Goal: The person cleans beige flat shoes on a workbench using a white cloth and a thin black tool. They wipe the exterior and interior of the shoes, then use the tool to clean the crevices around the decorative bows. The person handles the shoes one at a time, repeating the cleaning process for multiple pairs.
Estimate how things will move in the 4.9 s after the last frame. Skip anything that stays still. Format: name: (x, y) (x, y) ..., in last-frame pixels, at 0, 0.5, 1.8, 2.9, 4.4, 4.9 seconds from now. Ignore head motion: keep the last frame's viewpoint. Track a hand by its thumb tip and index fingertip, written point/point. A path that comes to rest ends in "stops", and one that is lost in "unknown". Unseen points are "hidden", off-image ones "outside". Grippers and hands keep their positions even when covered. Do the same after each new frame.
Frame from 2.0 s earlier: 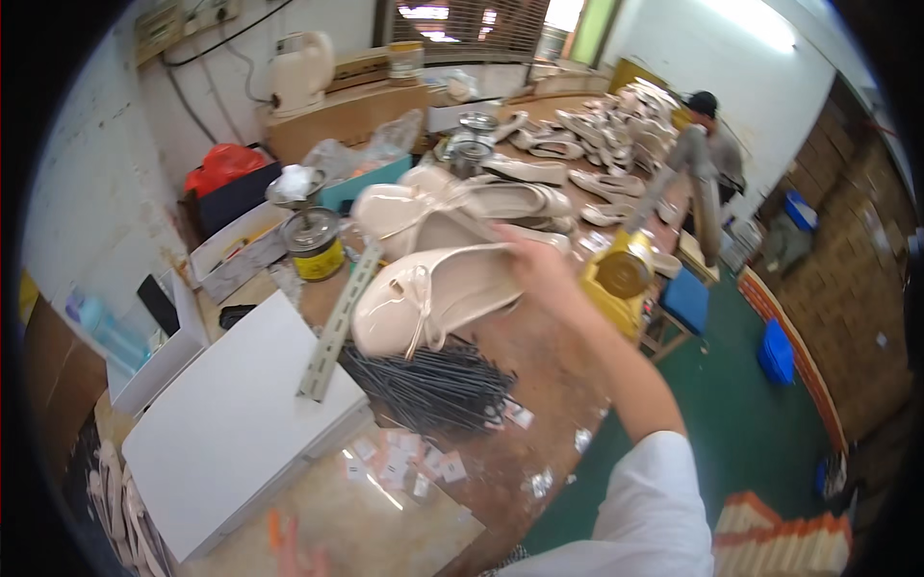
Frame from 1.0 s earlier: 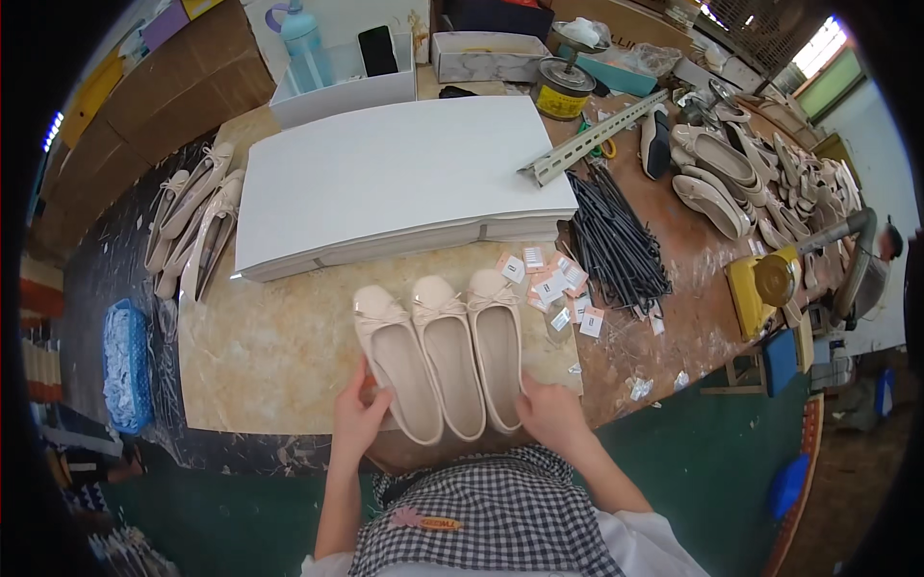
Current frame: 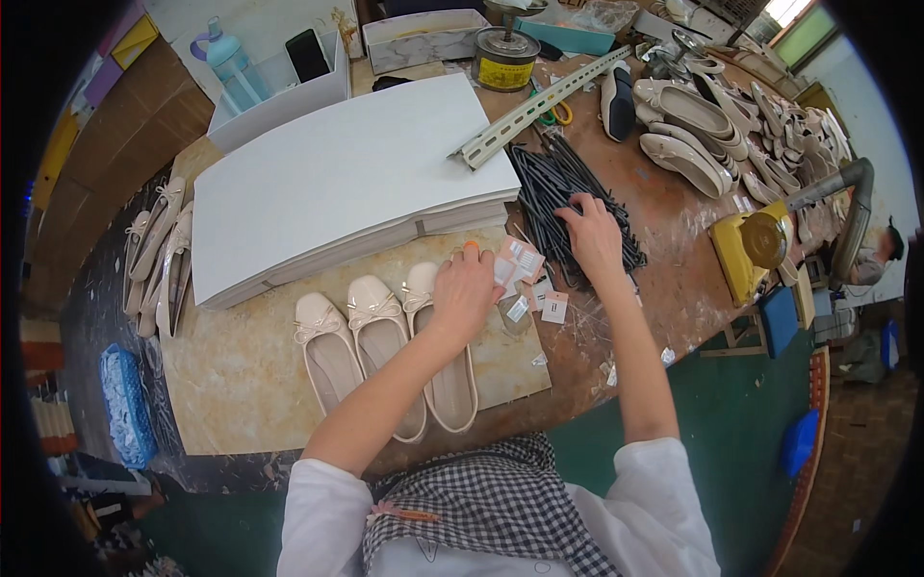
left hand: (495, 289)/(487, 266) (505, 326)/(502, 316) (460, 407)/(465, 386) (423, 388)/(419, 374) (424, 380)/(423, 362) (422, 386)/(418, 377)
right hand: (569, 222)/(565, 215) (592, 332)/(578, 330) (481, 400)/(476, 399) (449, 355)/(443, 345) (439, 356)/(436, 352) (440, 351)/(436, 347)

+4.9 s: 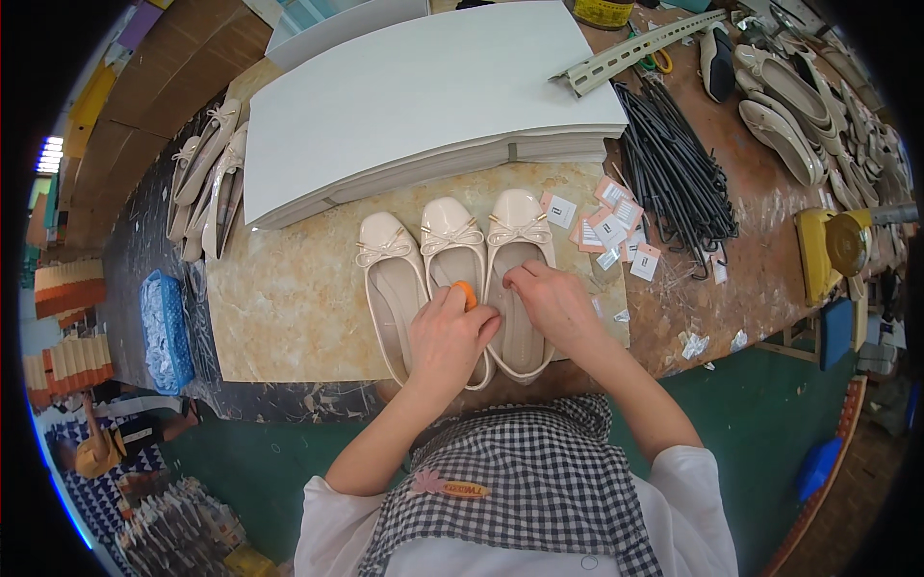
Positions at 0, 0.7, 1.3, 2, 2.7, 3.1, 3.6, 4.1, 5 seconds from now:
small white and pink tag: hidden hidden (515, 308) (521, 320) (529, 326) (528, 328) (525, 330) (521, 314) hidden
left hand: (493, 325)/(490, 315) (495, 309)/(491, 314) (454, 285)/(459, 303) (494, 296)/(500, 284) (493, 301)/(495, 300) (493, 304)/(495, 302) (492, 306)/(493, 303) (494, 310)/(499, 293) (591, 269)/(595, 255)
right hand: (518, 290)/(514, 284) (529, 316)/(530, 306) (531, 311)/(523, 279) (523, 305)/(524, 297) (518, 306)/(519, 298) (517, 310)/(520, 300) (513, 311)/(517, 303) (681, 266)/(683, 253) (625, 286)/(623, 277)

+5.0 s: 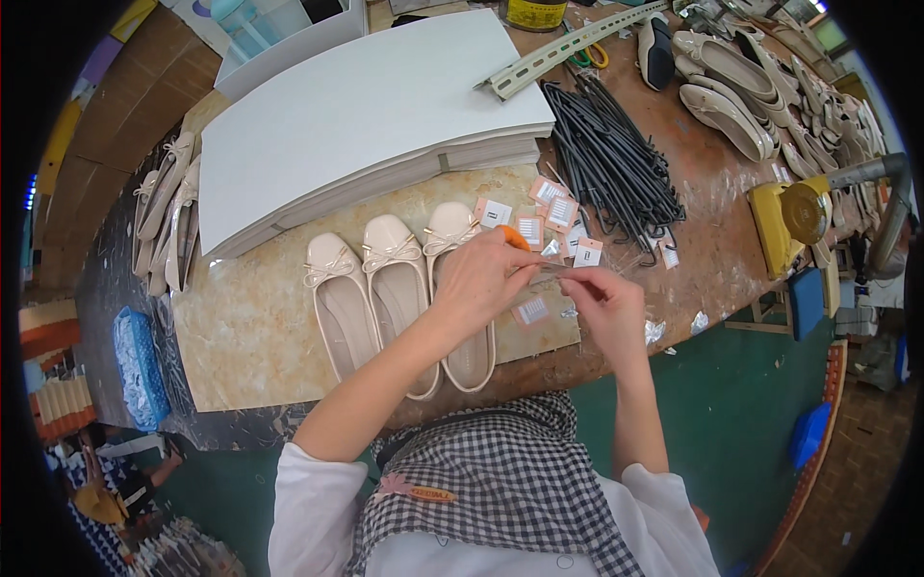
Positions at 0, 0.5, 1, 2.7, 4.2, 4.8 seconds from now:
small white and pink tag: (546, 265) (531, 283) hidden hidden (401, 344) (398, 344)
left hand: (531, 268)/(535, 254) (521, 285)/(520, 272) (462, 308)/(460, 297) (395, 334)/(389, 326) stops
right hand: (568, 281)/(565, 272) (540, 290)/(541, 285) (483, 309)/(466, 281) (409, 319)/(408, 316) (410, 320)/(409, 315) (402, 327)/(404, 323)

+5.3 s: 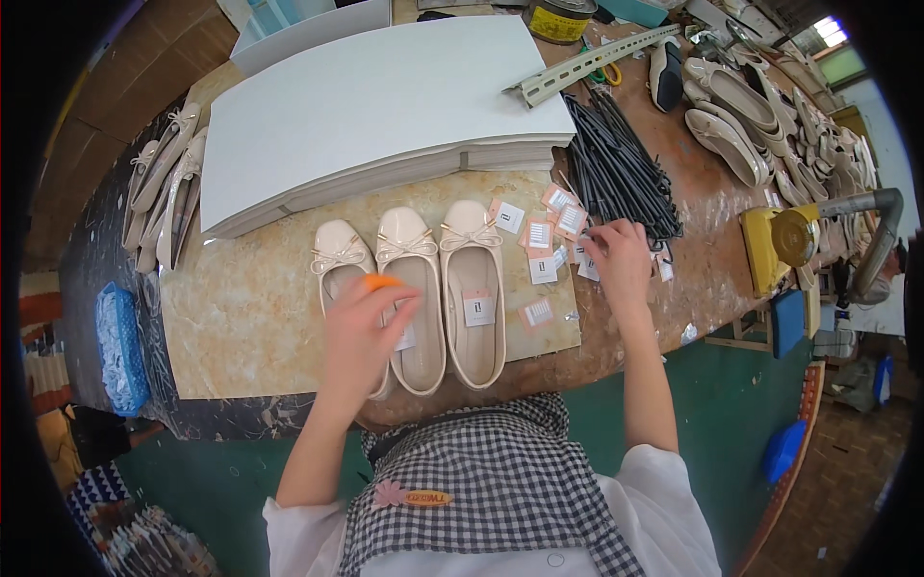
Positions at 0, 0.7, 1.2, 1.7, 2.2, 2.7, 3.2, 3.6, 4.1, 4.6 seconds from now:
beige flat shoe with bow: (344, 283) (344, 283) (344, 283) (344, 283) (344, 283) (356, 310) (359, 305) (365, 313) stops
small white and pink tag: (543, 268) (553, 259) (544, 269) (522, 283) hidden hidden hidden hidden (375, 341) (379, 332)
left hand: (414, 309)/(414, 297) (534, 269)/(538, 261) (524, 260)/(542, 259) (505, 297)/(502, 286) (363, 353)/(354, 342) (346, 355)/(345, 342) (353, 346)/(344, 339) (332, 336)/(338, 346) (338, 325)/(339, 315) (349, 330)/(351, 323)
right hand: (591, 238)/(593, 230) (639, 251)/(631, 244) (551, 287)/(555, 282) (531, 296)/(526, 276) (381, 326)/(374, 320) (371, 317)/(371, 316) (367, 326)/(369, 324) (363, 337)/(362, 328) (361, 327)/(359, 322) (354, 320)/(361, 312)

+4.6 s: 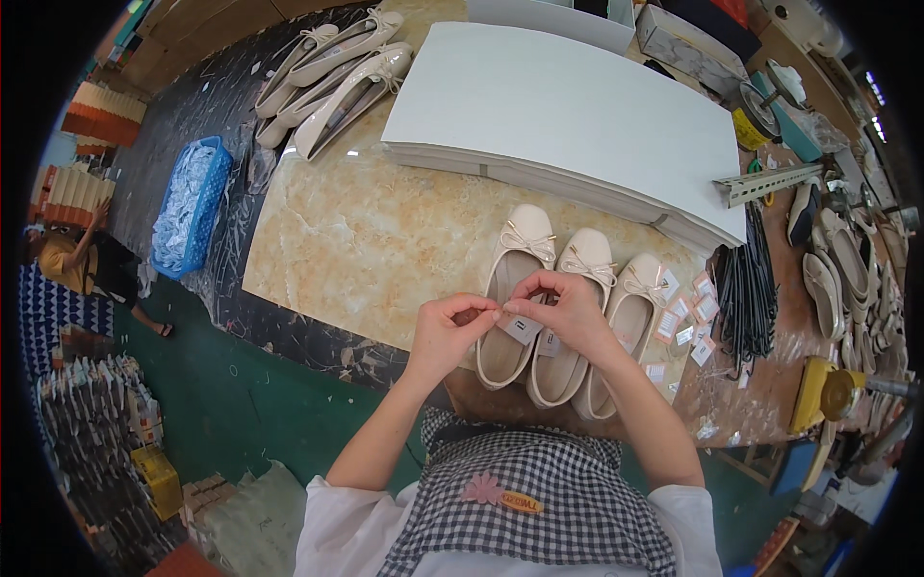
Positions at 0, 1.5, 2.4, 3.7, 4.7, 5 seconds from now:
beige flat shoe with bow: (625, 326) (625, 326) (612, 297) (643, 299) stops
white tissue paper sheet: (563, 123) (636, 207) (613, 302) hidden (647, 282) (647, 282)
white tissue paper sheet: hidden hidden (594, 122) (652, 209) (571, 304) (578, 286)
left hand: (494, 313)/(496, 307) (659, 284)/(650, 271) (619, 409)/(617, 364) (605, 230)/(599, 223) (591, 413)/(583, 361) (581, 410)/(574, 363)
right hand: (512, 307)/(518, 303) (689, 354)/(703, 319) (624, 302)/(628, 275) (670, 331)/(683, 293) (584, 301)/(581, 276) (581, 292)/(599, 253)

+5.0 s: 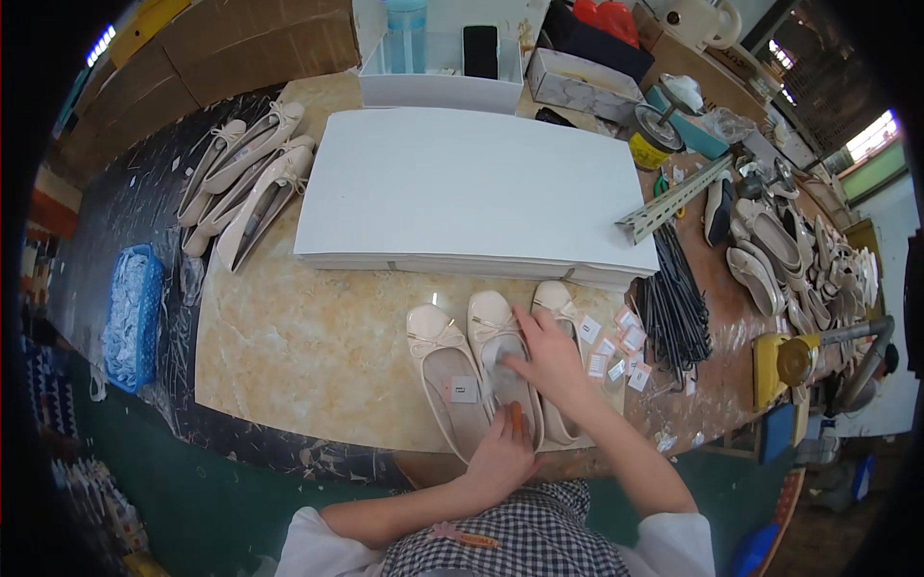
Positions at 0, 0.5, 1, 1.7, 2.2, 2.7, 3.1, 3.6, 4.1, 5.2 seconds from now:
beige flat shoe with bow: (449, 381) (449, 381) (449, 381) (439, 371) (457, 375) (464, 344) (456, 320) (454, 343) (346, 354) (346, 354)
beige flat shoe with bow: (504, 366) (512, 349) (512, 349) (512, 349) (512, 349) (512, 349) (512, 349) (512, 349) (512, 349) (467, 327)
small white and pink tag: (516, 402) (516, 402) (516, 402) (516, 402) (516, 402) (516, 402) (516, 402) (516, 402) (516, 402) (474, 379)
small white and pink tag: (462, 389) (462, 389) (462, 389) (459, 397) (456, 402) (456, 367) (457, 342) (464, 364) hidden hidden
white tissue paper sheet: (500, 353) (509, 333) (509, 333) (509, 333) (509, 333) (509, 333) (509, 333) (509, 333) (509, 333) (469, 298)
white tissue paper sheet: (474, 185) (469, 184) (560, 452) (448, 351) (447, 327) (446, 297) (447, 273) (440, 287) hidden hidden
thin black plastic stick: hidden hidden hidden hidden hidden (666, 329) (516, 342) (470, 322) hidden hidden
thin black plastic stick: hidden hidden hidden hidden hidden hidden hidden hidden (680, 341) (522, 349)
left hand: (535, 459)/(516, 420) (499, 189)/(481, 145) (562, 416)/(556, 397) (515, 445)/(485, 413) (446, 419)/(422, 374) (407, 352)/(474, 358) (399, 343)/(439, 322) (425, 389)/(443, 337) (422, 369)/(404, 339) (446, 371)/(452, 344)
right hand: (505, 355)/(516, 315) (559, 380)/(561, 345) (573, 384)/(542, 354) (444, 369)/(431, 346) (457, 344)/(470, 297) (663, 331)/(669, 330) (554, 393)/(550, 357) (486, 375)/(488, 339) (674, 346)/(678, 346) (534, 388)/(528, 361)

